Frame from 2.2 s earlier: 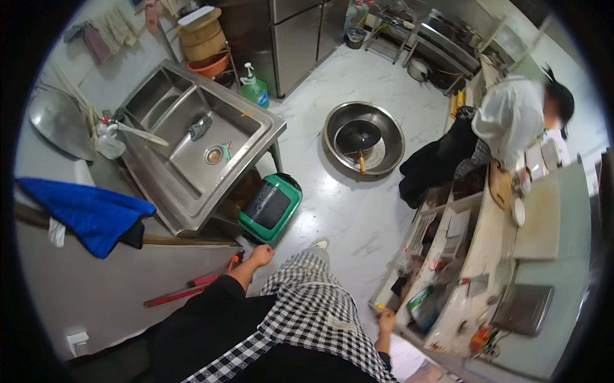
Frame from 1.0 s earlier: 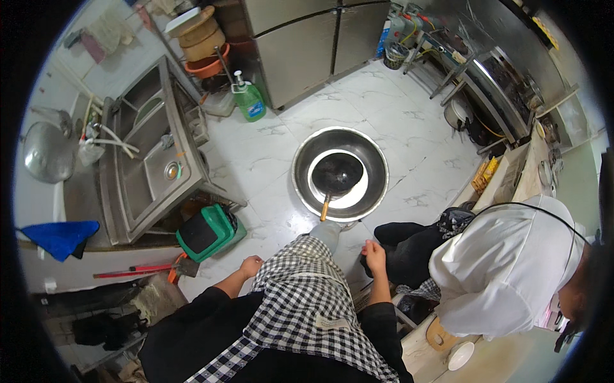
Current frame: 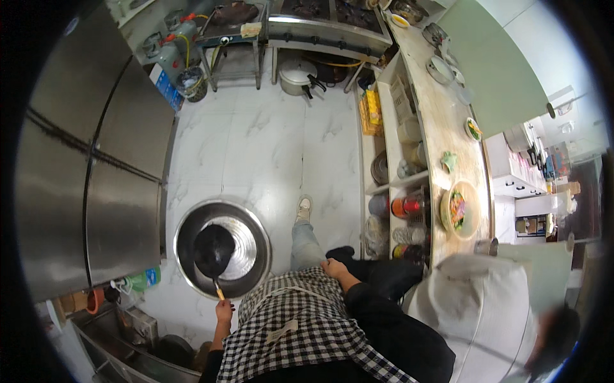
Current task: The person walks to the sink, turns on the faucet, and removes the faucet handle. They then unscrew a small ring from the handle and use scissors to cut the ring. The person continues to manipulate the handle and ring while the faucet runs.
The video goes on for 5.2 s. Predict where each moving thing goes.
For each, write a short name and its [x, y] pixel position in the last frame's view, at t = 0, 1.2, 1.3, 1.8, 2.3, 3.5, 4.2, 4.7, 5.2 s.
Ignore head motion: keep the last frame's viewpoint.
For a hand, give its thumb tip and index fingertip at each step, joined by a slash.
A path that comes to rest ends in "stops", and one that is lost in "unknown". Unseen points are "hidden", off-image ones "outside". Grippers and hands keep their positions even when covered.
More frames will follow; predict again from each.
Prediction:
left hand: [228, 299]/[231, 302] [259, 123]/[259, 129] [257, 122]/[257, 128] [269, 110]/[267, 117] [263, 95]/[262, 102] [373, 46]/[377, 35] [320, 154]/[317, 148] [326, 221]/[324, 223] [308, 275]/[306, 271]
right hand: [320, 259]/[327, 260] [370, 91]/[368, 96] [375, 81]/[373, 86] [380, 84]/[376, 83] [385, 83]/[380, 78] [335, 130]/[335, 137] [294, 238]/[291, 248] [267, 295]/[256, 298] [283, 379]/[278, 382]

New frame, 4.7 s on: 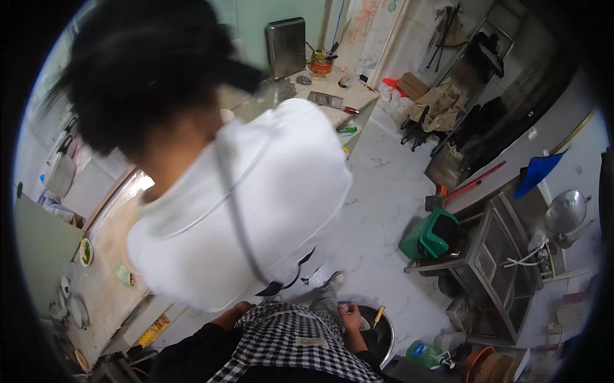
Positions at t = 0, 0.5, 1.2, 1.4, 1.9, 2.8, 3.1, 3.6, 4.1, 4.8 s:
gold cigarette pack: hidden [318, 75] [318, 75] [318, 75] [338, 95] [385, 150] [388, 153] [390, 147] [402, 118] [404, 99]
pink lighter: hidden hidden [315, 72] [315, 72] [336, 86] [393, 131] [393, 133] [388, 132] [388, 114] [387, 87]
white cigarette: hidden hidden hidden hidden hidden hidden hidden hidden [397, 100] [438, 81]
left hand: [253, 309]/[255, 307] [298, 289]/[297, 290] [317, 207]/[317, 211] [319, 197]/[318, 200] [364, 178]/[361, 182] [381, 157]/[379, 158] [381, 155]/[379, 161] [386, 147]/[383, 158] [403, 119]/[396, 121] [404, 108]/[389, 109]
right hand: [338, 306]/[347, 305] [386, 229]/[391, 226] [323, 122]/[321, 112] [317, 97]/[316, 87] [311, 91]/[305, 80] [387, 149]/[383, 150] [385, 150]/[380, 152] [383, 152]/[380, 152] [367, 122]/[362, 126] [376, 106]/[375, 107]

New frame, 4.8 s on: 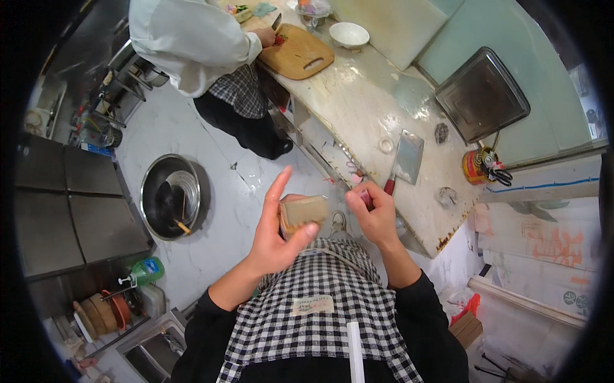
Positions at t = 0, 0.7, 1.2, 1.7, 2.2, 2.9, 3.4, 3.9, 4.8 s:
small white tape roll: [386, 146] [386, 146] [386, 146] [386, 146] [310, 197] [211, 265] [172, 301] [158, 299] [105, 345]
gold cigarette pack: [303, 214] [276, 253] [279, 231] [416, 162] [453, 162] hidden hidden hidden hidden
pink lighter: [366, 198] [269, 313] [307, 243] hidden hidden hidden hidden hidden hidden
white cigarette: [355, 351] [355, 351] [355, 351] [355, 351] [355, 351] [355, 351] [355, 351] [49, 293] [69, 339]
left hand: [313, 232]/[294, 183] [282, 247]/[274, 234] [283, 231]/[277, 215] [352, 204]/[350, 193] [303, 233]/[306, 229] [216, 263]/[203, 257] [177, 296]/[177, 295] [164, 295]/[165, 296] [118, 340]/[125, 340]
right hand: [348, 194]/[351, 197] [276, 298]/[282, 281] [289, 253]/[294, 224] [411, 166]/[419, 157] [384, 153]/[386, 146] [202, 262]/[202, 259] [62, 305]/[50, 313] [61, 308]/[44, 297] [114, 336]/[118, 345]

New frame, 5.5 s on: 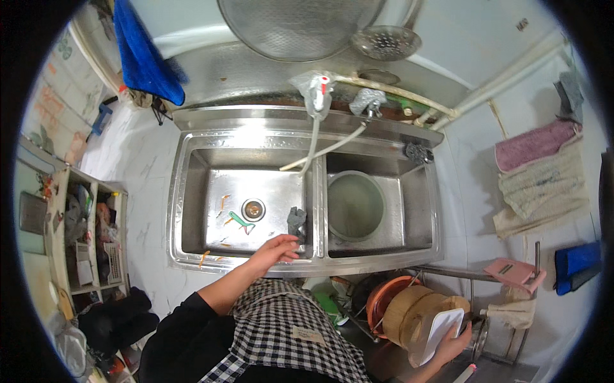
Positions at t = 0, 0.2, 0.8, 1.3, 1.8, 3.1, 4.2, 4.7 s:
white faucet with red handle and hose: [319, 94] [319, 94] [319, 94] [319, 94] [319, 94] [319, 94] [322, 97] [329, 100]
clear plastic bag: [311, 89] [311, 89] [317, 88] [308, 103] [312, 105] [333, 110] [309, 105] [303, 119]
small white tape roll: [421, 336] [448, 333] hidden hidden hidden hidden hidden hidden
left hand: [294, 243]/[298, 239] [281, 207]/[284, 201] [308, 93]/[311, 78] [295, 101]/[295, 99] [317, 88]/[320, 84] [320, 87]/[320, 84] [289, 80]/[290, 80] [271, 110]/[273, 111]
right hand: [456, 322]/[469, 320] [442, 264]/[448, 258] [322, 104]/[329, 96] [331, 99]/[333, 93] [343, 91]/[341, 92] [353, 107]/[353, 106] [332, 99]/[332, 93] [335, 107]/[334, 104]

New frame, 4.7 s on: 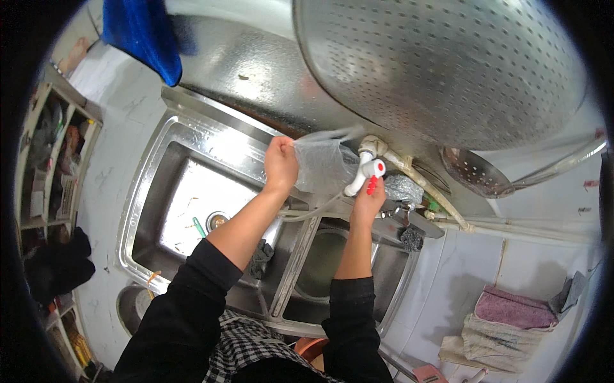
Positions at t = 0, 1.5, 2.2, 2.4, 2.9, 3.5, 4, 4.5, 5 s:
white faucet with red handle and hose: [367, 174] [371, 174] [368, 174] [364, 171] [354, 172] [344, 171] [350, 173] [351, 172] [359, 169]
clear plastic bag: [322, 165] [193, 226] [193, 214] stops
left hand: [292, 142]/[294, 145] [185, 233]/[186, 231] [187, 227]/[183, 215] [194, 232]/[191, 218] [194, 253]/[190, 242] [194, 249]/[190, 240] [194, 249]/[191, 243] stops
right hand: [365, 176]/[366, 169] [367, 183]/[378, 182] [355, 191]/[362, 186] [357, 192]/[368, 193] [356, 191]/[357, 189] [343, 183]/[375, 171] [363, 160]/[372, 162] [373, 154]/[381, 159] [378, 164]/[357, 155]

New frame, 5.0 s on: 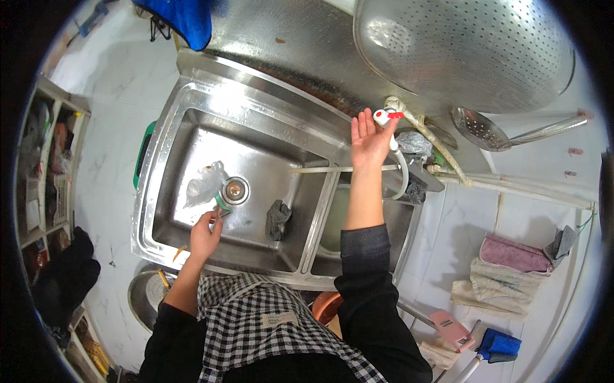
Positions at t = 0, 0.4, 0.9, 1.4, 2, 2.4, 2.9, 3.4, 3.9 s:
right hand: [398, 121]/[377, 114] [382, 118]/[377, 118] [393, 126]/[374, 114] [410, 112]/[363, 110] [375, 126]/[366, 113] [389, 124]/[380, 115] [374, 122]/[383, 122] [382, 134]/[402, 122] [368, 117]/[368, 115]

